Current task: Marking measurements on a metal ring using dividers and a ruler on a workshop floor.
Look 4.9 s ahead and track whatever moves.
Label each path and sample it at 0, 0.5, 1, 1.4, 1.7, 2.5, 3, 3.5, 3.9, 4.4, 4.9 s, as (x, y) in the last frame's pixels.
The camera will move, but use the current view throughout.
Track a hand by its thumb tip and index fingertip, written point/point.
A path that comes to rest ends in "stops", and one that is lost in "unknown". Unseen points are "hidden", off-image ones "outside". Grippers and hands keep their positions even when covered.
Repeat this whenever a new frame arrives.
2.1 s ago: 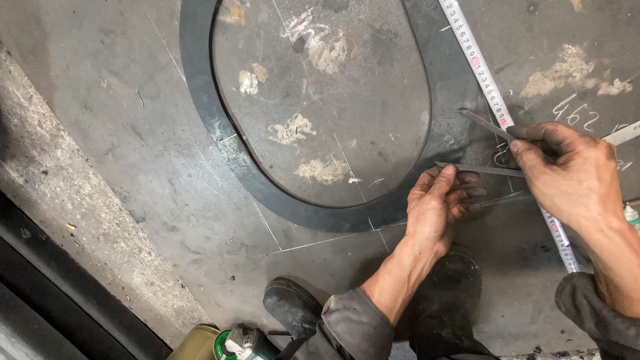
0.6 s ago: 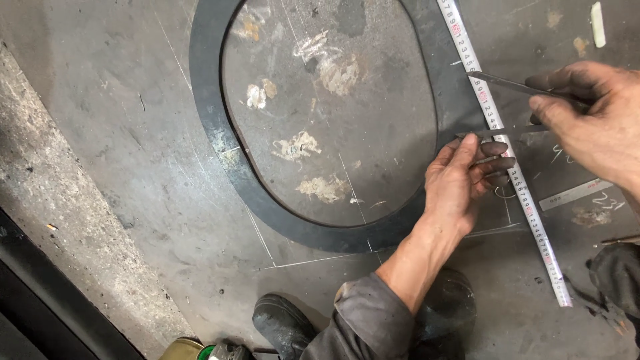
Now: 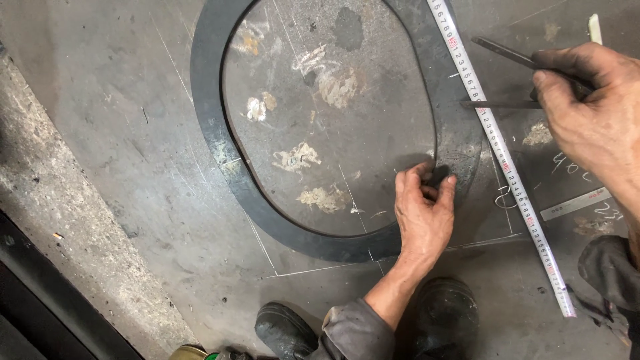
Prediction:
metal dividers: (535, 84) (529, 87) (521, 119) (530, 117) (524, 132) (520, 184) (521, 185) (516, 172) (520, 165) (523, 143) (526, 140)
left hand: (453, 180)/(430, 165) (452, 179)/(433, 164) (443, 175)/(436, 162) (445, 175)/(438, 162) (445, 182)/(449, 172) (450, 189)/(460, 189) (452, 191)/(462, 191) (464, 192)/(476, 192) (473, 204)/(484, 203) (464, 215)/(473, 214) (448, 215)/(458, 213)
right hand: (544, 71)/(546, 63) (536, 74)/(536, 66) (553, 151)/(510, 134) (557, 148)/(531, 135) (552, 145)/(546, 130) (542, 184)/(538, 180) (542, 183)/(539, 179) (543, 172)/(544, 160) (539, 163)/(541, 156) (539, 135)/(552, 130) (542, 135)/(556, 125)

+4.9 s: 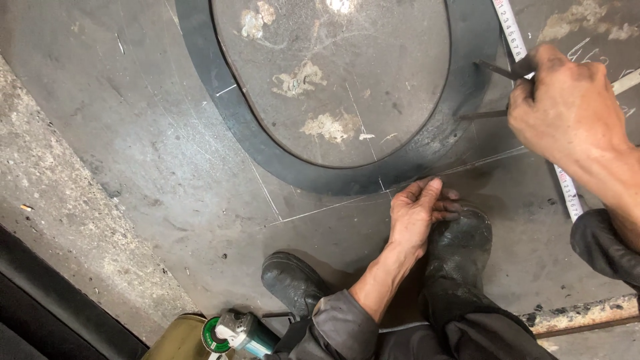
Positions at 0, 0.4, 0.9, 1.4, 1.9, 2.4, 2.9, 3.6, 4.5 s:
metal dividers: (514, 94) (517, 91) (508, 155) (506, 159) (500, 152) (487, 159) (482, 157) (447, 193) (435, 206)
left hand: (437, 181)/(444, 180) (450, 172)/(457, 170) (445, 165)/(456, 166) (443, 165)/(453, 164) (444, 163)/(456, 166) (438, 160)/(451, 165) (436, 158)/(449, 163) (407, 189)/(416, 192) (396, 193)/(405, 199)
right hand: (530, 86)/(542, 78) (531, 83)/(543, 79) (529, 152)/(526, 145) (527, 156)/(522, 150) (520, 150)/(520, 142) (506, 155)/(506, 140) (502, 155)/(507, 137) (465, 196)/(465, 179) (450, 214)/(454, 196)

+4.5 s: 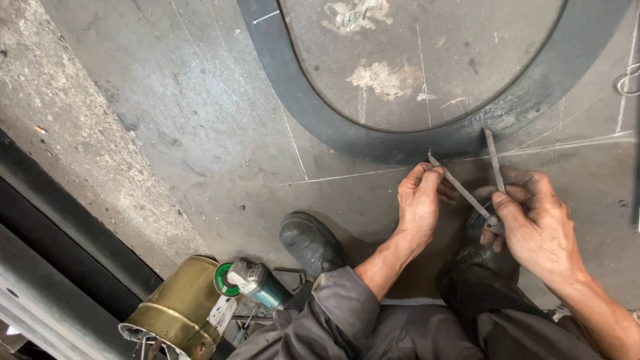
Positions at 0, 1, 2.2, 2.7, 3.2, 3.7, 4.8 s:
metal dividers: (482, 186) (485, 184) (483, 184) (483, 184) (483, 183) (495, 186) (489, 178)
left hand: (437, 168)/(447, 175) (440, 166)/(449, 175) (439, 164)/(449, 170) (440, 163)/(447, 171) (437, 163)/(445, 173) (340, 183)/(337, 183) (217, 313)/(206, 279)
right hand: (502, 195)/(507, 177) (504, 195)/(509, 177) (499, 195)/(508, 178) (498, 190)/(506, 182) (500, 188)/(508, 178) (507, 194)/(506, 175) (501, 195)/(489, 169)

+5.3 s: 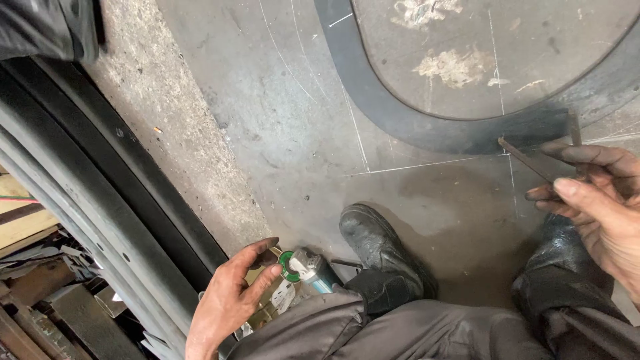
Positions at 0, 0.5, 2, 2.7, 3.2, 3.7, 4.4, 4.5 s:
metal dividers: (560, 165) (558, 167) (561, 165) (554, 167) (554, 169) (553, 170) (548, 168) (547, 167)
left hand: (281, 266)/(273, 238) (282, 265)/(275, 237) (281, 263)/(274, 236) (282, 262)/(275, 235) (280, 260)/(273, 237) (282, 259)/(276, 233) (281, 256)/(276, 232) (284, 253)/(276, 232)
right hand: (567, 183)/(570, 153) (566, 182)/(566, 159) (570, 183)/(574, 168) (555, 193)/(561, 180) (556, 199)/(563, 183) (555, 206)/(561, 188) (554, 211)/(559, 188) (553, 211)/(560, 189)

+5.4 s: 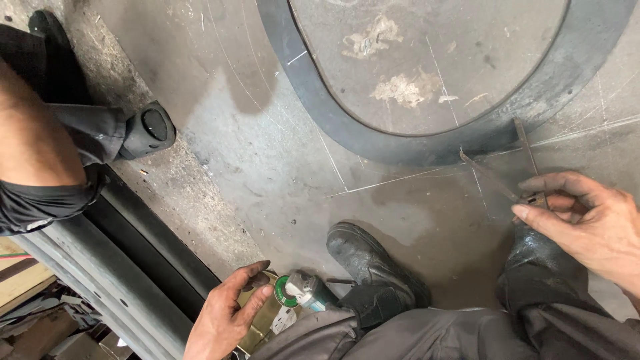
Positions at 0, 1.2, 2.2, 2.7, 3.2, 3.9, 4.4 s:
metal dividers: (512, 173) (532, 175) (576, 186) (575, 187) (570, 192) (563, 189) (559, 191)
left hand: (271, 286)/(264, 263) (274, 293)/(270, 267) (276, 294)/(270, 279) stops
right hand: (525, 212)/(530, 186) (539, 195)/(550, 199) (579, 201)/(574, 196) (577, 204)/(571, 197) (564, 205)/(564, 217) (561, 201)/(560, 208) (557, 200)/(549, 201)

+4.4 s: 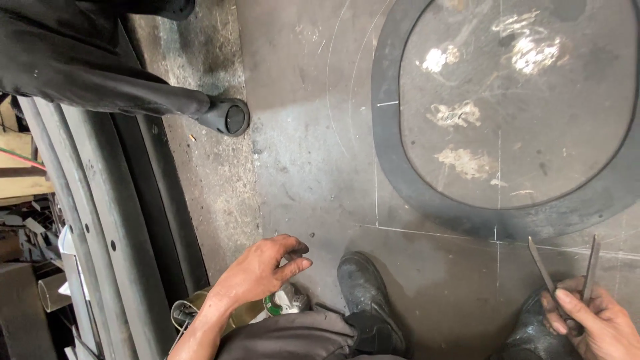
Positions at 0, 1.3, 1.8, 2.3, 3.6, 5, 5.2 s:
metal dividers: (567, 285) outside (584, 145) (473, 57) (622, 26) (526, 31) (525, 31)
left hand: (309, 262)/(303, 254) (545, 319)/(543, 300) (511, 211)/(544, 182) (434, 44)/(442, 54) (591, 4)/(589, 17) (502, 20)/(500, 31) (500, 20)/(500, 31)
right hand: (564, 293)/(554, 292) outside unknown

